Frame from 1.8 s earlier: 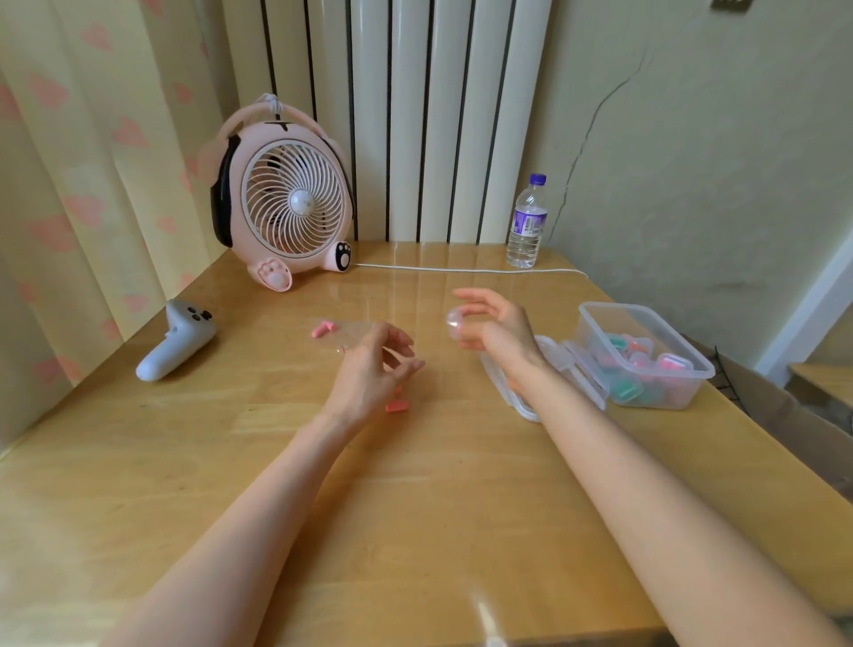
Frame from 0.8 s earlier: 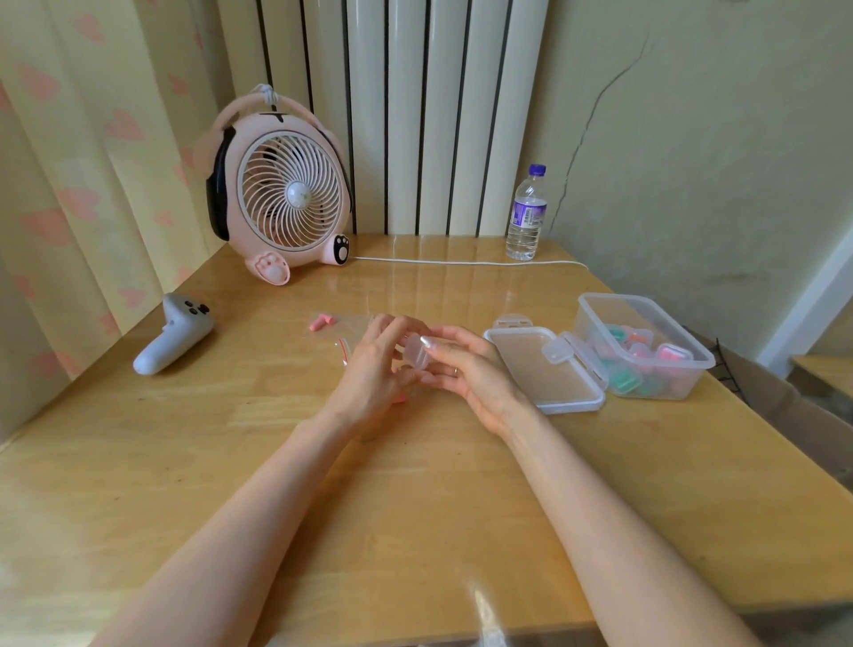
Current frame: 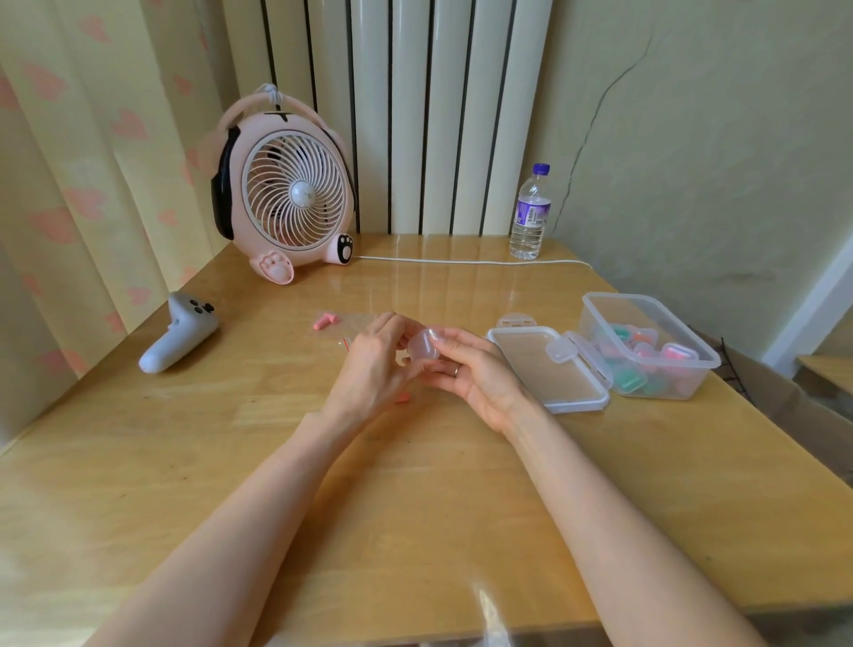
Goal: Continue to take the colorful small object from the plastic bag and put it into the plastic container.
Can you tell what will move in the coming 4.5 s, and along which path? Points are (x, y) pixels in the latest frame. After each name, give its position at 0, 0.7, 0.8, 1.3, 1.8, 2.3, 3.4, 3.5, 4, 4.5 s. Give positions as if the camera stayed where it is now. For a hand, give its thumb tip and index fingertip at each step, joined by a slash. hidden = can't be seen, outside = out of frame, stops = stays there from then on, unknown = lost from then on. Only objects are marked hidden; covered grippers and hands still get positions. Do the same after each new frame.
small clear plastic case: (422, 345) (377, 325) (374, 326) (395, 347) (377, 335) (399, 348) (456, 338) (483, 332) hidden hidden
pink earplug: hidden (398, 377) (396, 374) (414, 333) (387, 339) (407, 356) (455, 347) (482, 341) hidden hidden
pink earplug: (403, 398) (403, 398) (403, 398) (403, 398) (403, 398) (413, 327) hidden hidden hidden hidden
small clear zip bag: (347, 347) (347, 347) (347, 347) (347, 347) (347, 347) (347, 347) (347, 347) (347, 347) (347, 347) (390, 343)
left hand: (443, 361)/(421, 338) (385, 323)/(360, 313) (383, 330)/(357, 317) (391, 357)/(375, 333) (387, 339)/(357, 329) (394, 357)/(380, 339) (433, 335)/(430, 326) (444, 336)/(441, 329) (404, 371)/(400, 360) (360, 353)/(354, 352)
right hand: (428, 339)/(419, 334) (404, 372)/(398, 366) (391, 371)/(396, 366) (410, 344)/(407, 333) (389, 382)/(392, 369) (418, 330)/(417, 325) (454, 343)/(458, 319) (482, 334)/(484, 315) (622, 313)/(611, 293) (466, 340)/(453, 333)

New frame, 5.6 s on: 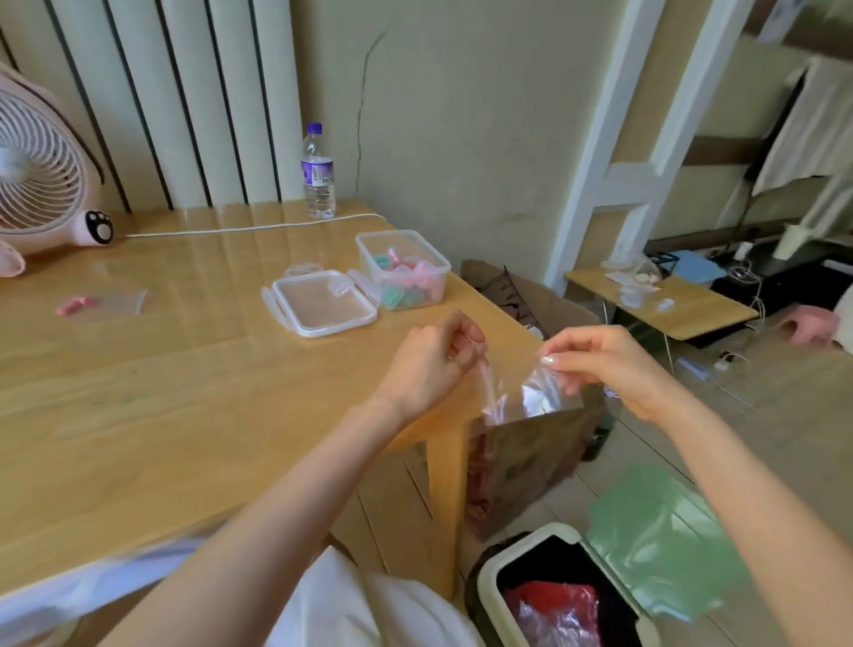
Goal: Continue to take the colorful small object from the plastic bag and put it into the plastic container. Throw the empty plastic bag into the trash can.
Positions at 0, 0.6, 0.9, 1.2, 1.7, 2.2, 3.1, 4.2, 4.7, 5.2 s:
pink earplug: (68, 308) (68, 308) (68, 308) (68, 308) (68, 308) (68, 308) (75, 305) (194, 348) (206, 353) (185, 364)
pink earplug: (84, 302) (84, 302) (84, 302) (84, 302) (84, 302) (84, 302) (88, 299) (209, 339) (220, 341) (202, 351)
small clear zip bag: (526, 394) (597, 581) (588, 642) (588, 642) hidden hidden hidden hidden hidden hidden
small clear zip bag: (104, 304) (104, 304) (104, 304) (104, 304) (104, 304) (104, 304) (115, 302) (217, 330) (227, 334) (217, 338)
left hand: (478, 345)/(478, 344) (561, 411)/(563, 409) (555, 406)/(559, 405) (545, 376)/(546, 371) (360, 312)/(355, 307) (187, 309)/(183, 305) (142, 303)/(142, 300) (207, 299)/(192, 289) (204, 300)/(187, 289) (213, 298)/(196, 296)
right hand: (548, 367)/(537, 362) (615, 563)/(606, 569) (606, 530)/(593, 530) (613, 374)/(603, 363) (391, 277)/(379, 272) (263, 293)/(248, 286) (238, 304)/(221, 304) (223, 302)/(213, 279) (222, 289)/(211, 271) (220, 308)/(226, 300)

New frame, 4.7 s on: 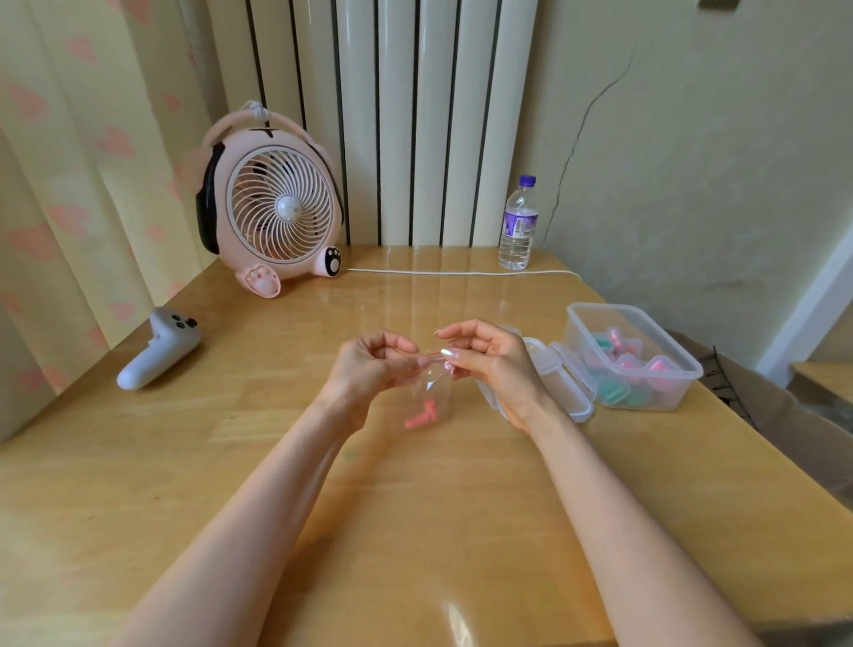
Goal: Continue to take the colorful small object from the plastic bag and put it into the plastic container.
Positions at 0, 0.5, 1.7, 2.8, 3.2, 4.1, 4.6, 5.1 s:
small clear plastic case: (545, 362) (545, 362) (545, 362) (545, 362) (545, 362) hidden hidden (518, 364)
pink earplug: (417, 422) (397, 428) (430, 443) (430, 354) (427, 379) (424, 408) stops
pink earplug: (431, 410) (412, 416) (441, 428) (442, 353) (418, 364) (395, 413) stops
small clear zip bag: (428, 394) (418, 396) (432, 403) (415, 376) (418, 377) (428, 364) (391, 349) (419, 357)
left hand: (426, 367)/(415, 354) (436, 367)/(421, 363) (428, 362)/(425, 371) (382, 377)/(383, 386) (387, 382)/(389, 392) (388, 337)/(399, 359) (371, 343)/(369, 344) (394, 355)/(403, 353)
right hand: (444, 357)/(439, 339) (436, 375)/(446, 370) (439, 362)/(442, 360) (455, 353)/(460, 350) (449, 350)/(452, 337) (463, 332)/(467, 333) (503, 351)/(497, 328) (531, 370)/(511, 347)

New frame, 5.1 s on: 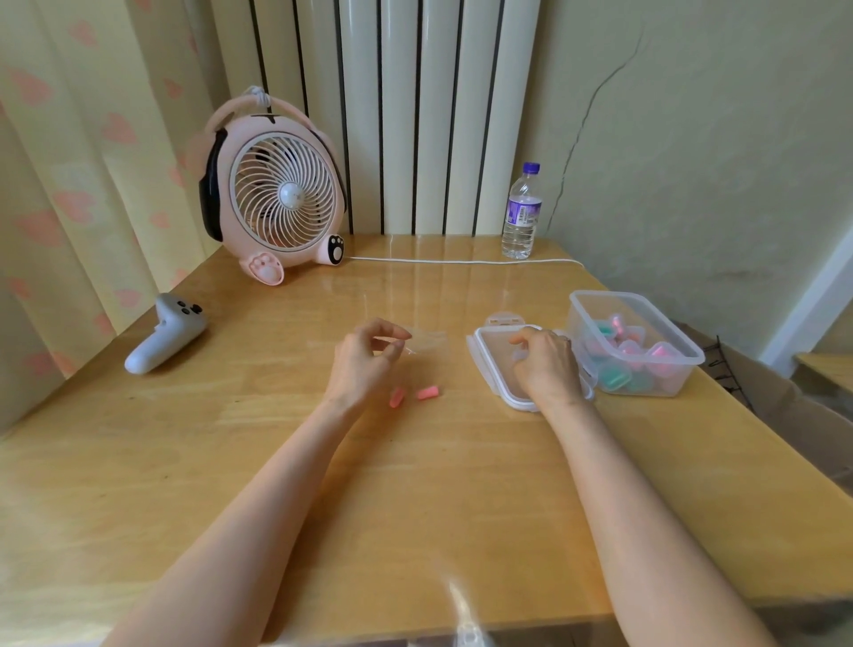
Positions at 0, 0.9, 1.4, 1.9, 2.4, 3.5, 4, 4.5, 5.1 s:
small clear plastic case: (520, 351) (422, 348) (393, 331) (412, 347) (386, 339) (430, 351) (515, 299) hidden hidden
pink earplug: (428, 392) (428, 392) (427, 393) (425, 357) (391, 347) (427, 359) hidden hidden hidden
pink earplug: (396, 398) (396, 398) (396, 398) (396, 398) (403, 372) hidden hidden hidden hidden
small clear zip bag: (421, 344) (421, 344) (421, 344) (421, 344) (421, 344) hidden hidden (416, 335) (571, 385)
left hand: (397, 341)/(406, 339) (436, 357)/(426, 354) (401, 331)/(376, 323) (424, 363)/(405, 334) (400, 343)/(371, 327) (446, 377)/(430, 338) (441, 331)/(438, 328) (428, 359)/(431, 353) (556, 359)/(546, 325)
right hand: (533, 356)/(513, 334) (425, 375)/(411, 333) (416, 401)/(423, 377) (426, 359)/(425, 348) (400, 377)/(408, 373) (431, 353)/(434, 324) (517, 299)/(517, 285) (597, 310)/(584, 305) (578, 345)/(585, 341)

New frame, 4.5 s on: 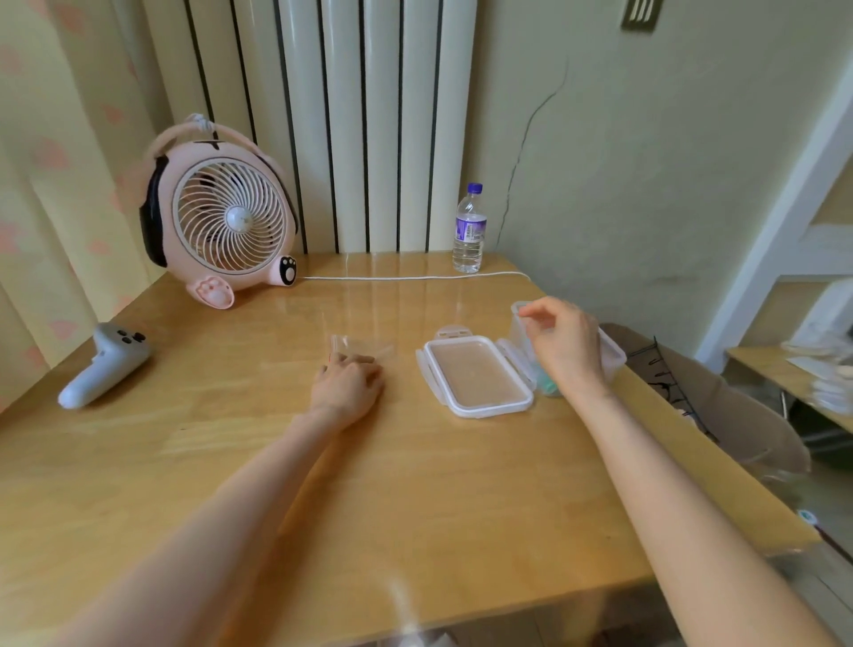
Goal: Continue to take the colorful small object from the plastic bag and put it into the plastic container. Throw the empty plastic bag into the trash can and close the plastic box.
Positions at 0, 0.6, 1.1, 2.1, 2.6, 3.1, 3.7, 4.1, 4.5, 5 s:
small clear zip bag: (365, 352) (495, 391) (822, 623) outside hidden hidden hidden hidden hidden hidden
clear clip-on box lid: (476, 375) (476, 375) (476, 375) (476, 375) (476, 375) (472, 359) (564, 318) (559, 330) (519, 333) (508, 333)
clear plastic storage box: (569, 351) (569, 351) (569, 351) (569, 351) (569, 351) (569, 351) (569, 356) (563, 359) (513, 359) (508, 361)
left hand: (380, 374)/(383, 368) (490, 367)/(480, 337) (747, 487)/(746, 485) (801, 551)/(835, 553) (522, 410)/(491, 375) (443, 344)/(429, 344) (527, 326)/(517, 323) (544, 340)/(532, 338) (476, 308)/(441, 300) (466, 318)/(452, 328)
right hand: (530, 320)/(519, 316) (509, 354)/(513, 350) (795, 549)/(779, 515) outside (612, 401)/(597, 395) (475, 387)/(470, 377) (595, 336)/(597, 337) (601, 352)/(603, 351) (578, 336)/(572, 330) (566, 329)/(563, 338)

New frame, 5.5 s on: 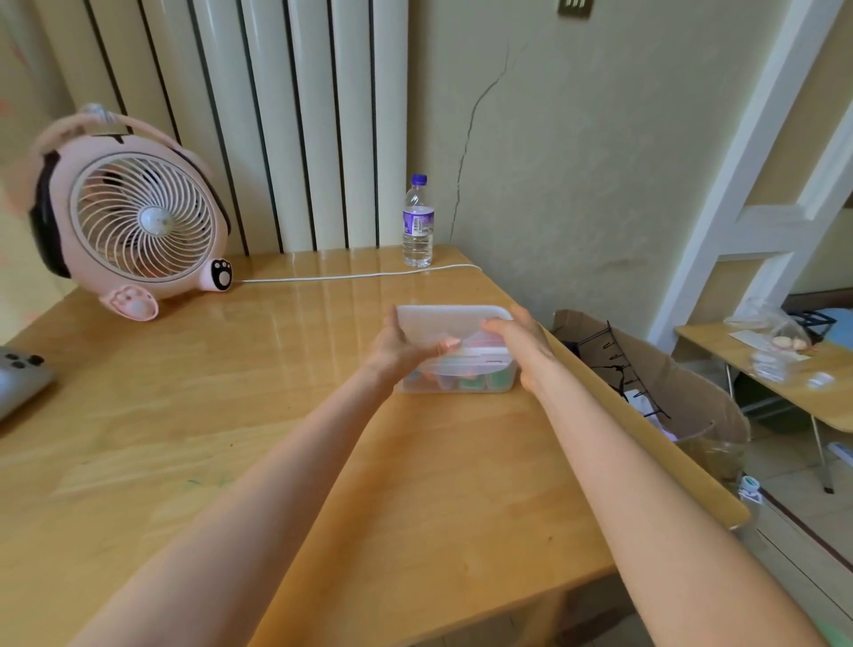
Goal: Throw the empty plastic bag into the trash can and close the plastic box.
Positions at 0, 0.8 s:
clear clip-on box lid: (454, 328) (394, 326)
clear plastic storage box: (456, 358) (398, 353)
left hand: (454, 340)/(397, 307) (393, 366)/(341, 310)
right hand: (485, 318)/(508, 306) (407, 308)/(418, 309)

